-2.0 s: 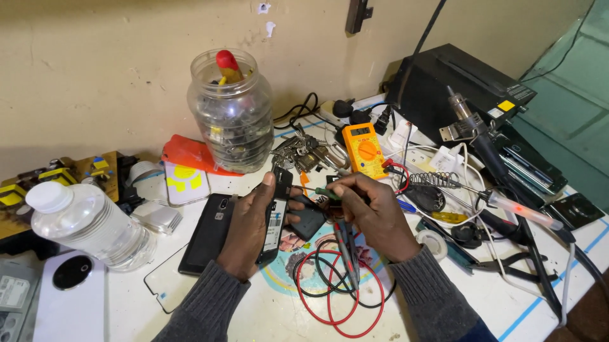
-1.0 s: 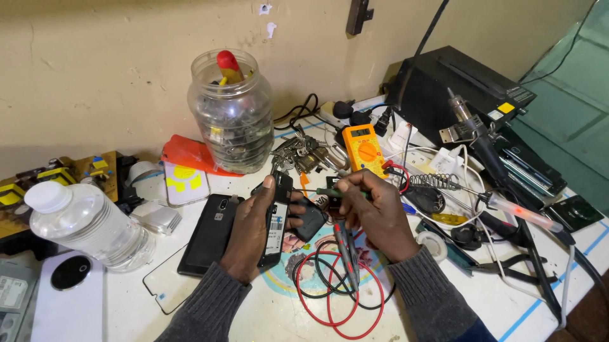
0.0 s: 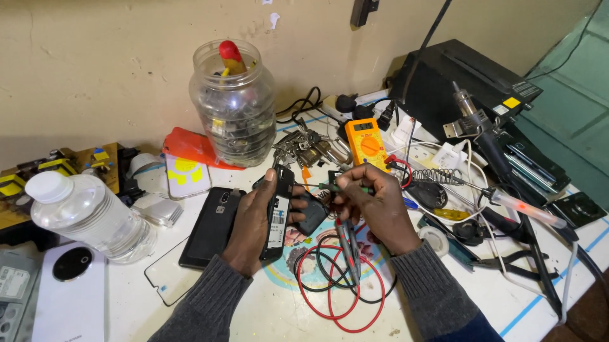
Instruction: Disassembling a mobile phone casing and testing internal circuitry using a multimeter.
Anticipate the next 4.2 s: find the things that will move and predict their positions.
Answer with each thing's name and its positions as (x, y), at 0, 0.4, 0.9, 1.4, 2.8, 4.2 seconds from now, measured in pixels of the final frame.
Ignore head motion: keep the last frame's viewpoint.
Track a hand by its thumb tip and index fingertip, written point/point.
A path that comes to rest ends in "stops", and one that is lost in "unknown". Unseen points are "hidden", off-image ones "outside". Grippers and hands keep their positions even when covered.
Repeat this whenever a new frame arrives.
black smartphone with white barcode label: (277, 214) (269, 208) (275, 209) (278, 213) (303, 224) (289, 216)
green-handled screwdriver: (334, 187) (340, 187) (350, 175) (345, 181) (316, 229) (360, 193)
small black plastic motherboard cover: (285, 181) (271, 176) (281, 176) (286, 180) (305, 188) (297, 184)
left hand: (271, 178)/(295, 185) (250, 168)/(287, 173) (258, 175)/(299, 176) (264, 172)/(308, 180) (313, 216)/(327, 193) (303, 220)/(305, 161)
right hand: (342, 183)/(339, 180) (336, 191)/(340, 179) (347, 177)/(350, 168) (346, 180)/(349, 170) (316, 208)/(327, 219) (332, 186)/(352, 195)

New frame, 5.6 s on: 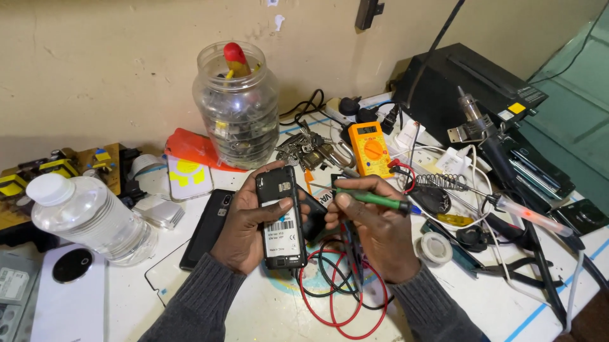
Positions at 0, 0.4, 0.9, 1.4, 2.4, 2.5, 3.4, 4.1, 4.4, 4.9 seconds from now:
black smartphone with white barcode label: (281, 218) (284, 217) (290, 218) (289, 218) (286, 215) (287, 214) (291, 216) (297, 223) (301, 228) (303, 229)
green-handled screwdriver: (364, 196) (364, 205) (353, 215) (340, 235) (352, 219) (352, 218) (362, 216) (367, 202) (379, 198) (378, 204)
small black plastic motherboard cover: (276, 184) (277, 184) (281, 185) (278, 185) (276, 180) (278, 181) (285, 184) (290, 187) (298, 193) (299, 194)
left hand: (291, 203)/(286, 163) (297, 201)/(279, 166) (300, 198)/(279, 168) (297, 196)/(275, 167) (293, 196)/(274, 164) (294, 196)/(276, 165) (303, 202)/(286, 170) (307, 204)/(292, 168) (316, 210)/(302, 175) (316, 212)/(301, 178)
right hand: (342, 197)/(338, 181) (331, 202)/(339, 202) (319, 211)/(328, 206) (314, 221)/(307, 208) (324, 211)/(325, 196) (324, 212)/(329, 199) (331, 204)/(336, 199) (344, 192)/(345, 198) (355, 188)/(354, 188) (348, 193)/(352, 191)

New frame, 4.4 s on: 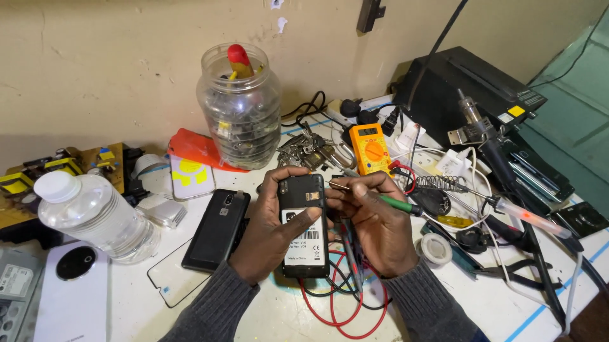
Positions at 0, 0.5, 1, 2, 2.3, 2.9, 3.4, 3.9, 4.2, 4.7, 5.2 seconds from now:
black smartphone with white barcode label: (304, 226) (305, 227) (308, 232) (296, 218) (298, 208) (300, 204) (295, 210) (298, 213) (300, 214) (307, 227) (315, 233)
green-handled screwdriver: (381, 198) (380, 203) (370, 204) (369, 206) (377, 215) (394, 214) (386, 244) (387, 204) (385, 202) (385, 214) (372, 239)
left hand: (318, 209)/(305, 175) (318, 210)/(304, 177) (318, 216)/(304, 182) (312, 201)/(288, 156) (319, 204)/(294, 155) (323, 213)/(294, 155) (314, 209)/(284, 162) (319, 217)/(289, 163) (323, 217)/(297, 164) (324, 203)/(305, 170) (324, 203)/(320, 169)
right hand: (357, 187)/(356, 187) (350, 192)/(353, 190) (346, 194)/(345, 195) (339, 201)/(346, 197) (334, 211)/(343, 204) (351, 206)/(359, 202) (338, 217)/(348, 221) (356, 204)/(364, 202) (361, 202)/(367, 198) (343, 207)/(365, 207) (331, 215)/(350, 217)

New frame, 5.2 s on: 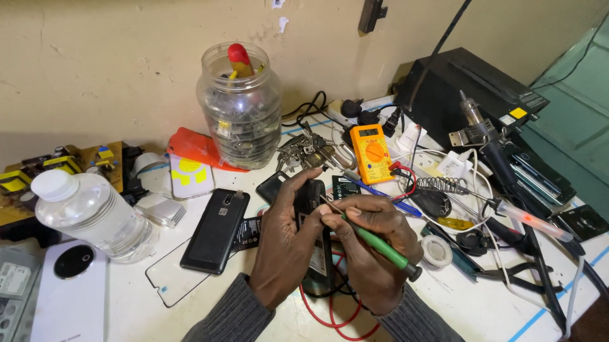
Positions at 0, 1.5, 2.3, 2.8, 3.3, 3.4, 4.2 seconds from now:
black smartphone with white barcode label: (315, 233) (319, 235) (319, 234) (316, 222) (312, 210) stops
green-handled screwdriver: (373, 240) (372, 245) (378, 217) (383, 211) (409, 218) (410, 219) (399, 211)
small black plastic motherboard cover: (309, 198) (310, 201) (311, 200) (315, 196) (320, 199) (320, 199) (323, 204)
left hand: (324, 203)/(321, 168) (324, 208)/(317, 181) (326, 211)/(318, 177) (332, 211)/(313, 162) (337, 223)/(311, 160) (334, 224)/(311, 160) (334, 231)/(324, 165)
right hand: (332, 215)/(350, 218) (331, 219)/(350, 222) (345, 208)/(366, 209) (357, 210)/(370, 206) (365, 208)/(385, 207) stops

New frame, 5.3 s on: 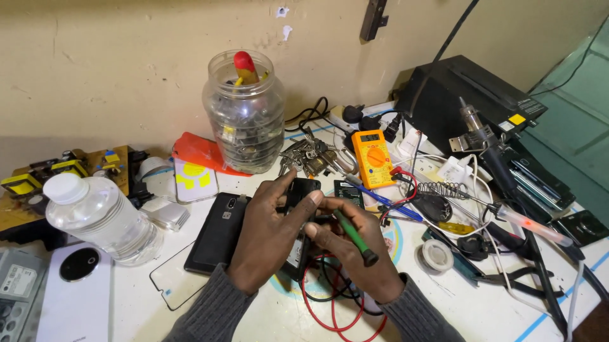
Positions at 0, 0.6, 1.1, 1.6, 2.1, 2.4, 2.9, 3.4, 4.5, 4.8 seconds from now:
black smartphone with white barcode label: (300, 229) (310, 232) (319, 228) (321, 234) (323, 234) (318, 233) (329, 224) (324, 237) (322, 234) (327, 234)
green-handled screwdriver: (348, 228) (356, 234) (375, 215) (362, 242) (367, 237) (368, 237) (388, 245) (400, 209) (396, 224) (384, 226)
small black plastic motherboard cover: (304, 193) (314, 197) (330, 194) (325, 196) (326, 195) (324, 196) (343, 201) (361, 188) hidden hidden
left hand: (315, 193)/(295, 163) (326, 202)/(316, 176) (322, 215)/(315, 178) (322, 218)/(321, 189) (330, 222)/(328, 176) (323, 230)/(330, 179) (330, 232)/(338, 192) (341, 228)/(343, 187) (329, 222)/(334, 189) (329, 237)/(328, 174)
right hand: (309, 225)/(308, 202) (322, 226)/(318, 217) (327, 215)/(344, 175) (335, 211)/(331, 191) (336, 211)/(335, 187) (332, 212)/(334, 188) (358, 210)/(347, 190) (372, 188)/(370, 173) (356, 207)/(351, 184) (346, 211)/(345, 177)

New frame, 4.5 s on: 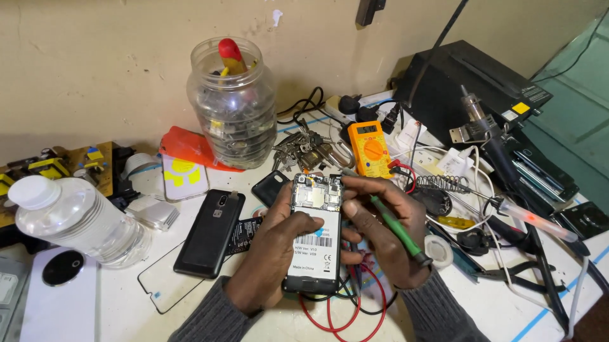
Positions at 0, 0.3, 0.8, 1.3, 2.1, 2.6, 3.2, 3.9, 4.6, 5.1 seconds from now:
black smartphone with white barcode label: (315, 235) (320, 235) (319, 238) (322, 236) (319, 232) (319, 231) (320, 232) (322, 222) (327, 213) (318, 233)
green-handled screwdriver: (393, 223) (380, 226) (377, 230) (397, 222) (403, 229) (404, 232) (407, 233) (411, 237) (416, 241) (393, 222)
left hand: (322, 222)/(327, 187) (322, 239)/(322, 171) (326, 247)/(328, 184) (317, 234)/(315, 167) (328, 205)/(330, 148) (322, 210)/(328, 158) (326, 212)/(328, 158) (328, 213)/(338, 183) (334, 219)/(350, 194) (330, 211)/(330, 177)
right hand: (350, 206)/(345, 181) (339, 211)/(339, 174) (339, 215)/(338, 180) (357, 203)/(341, 180) (357, 212)/(356, 175) (355, 215)/(358, 177) (356, 215)/(357, 179) (355, 216)/(361, 182) (365, 215)/(367, 188) (347, 202)/(345, 180)

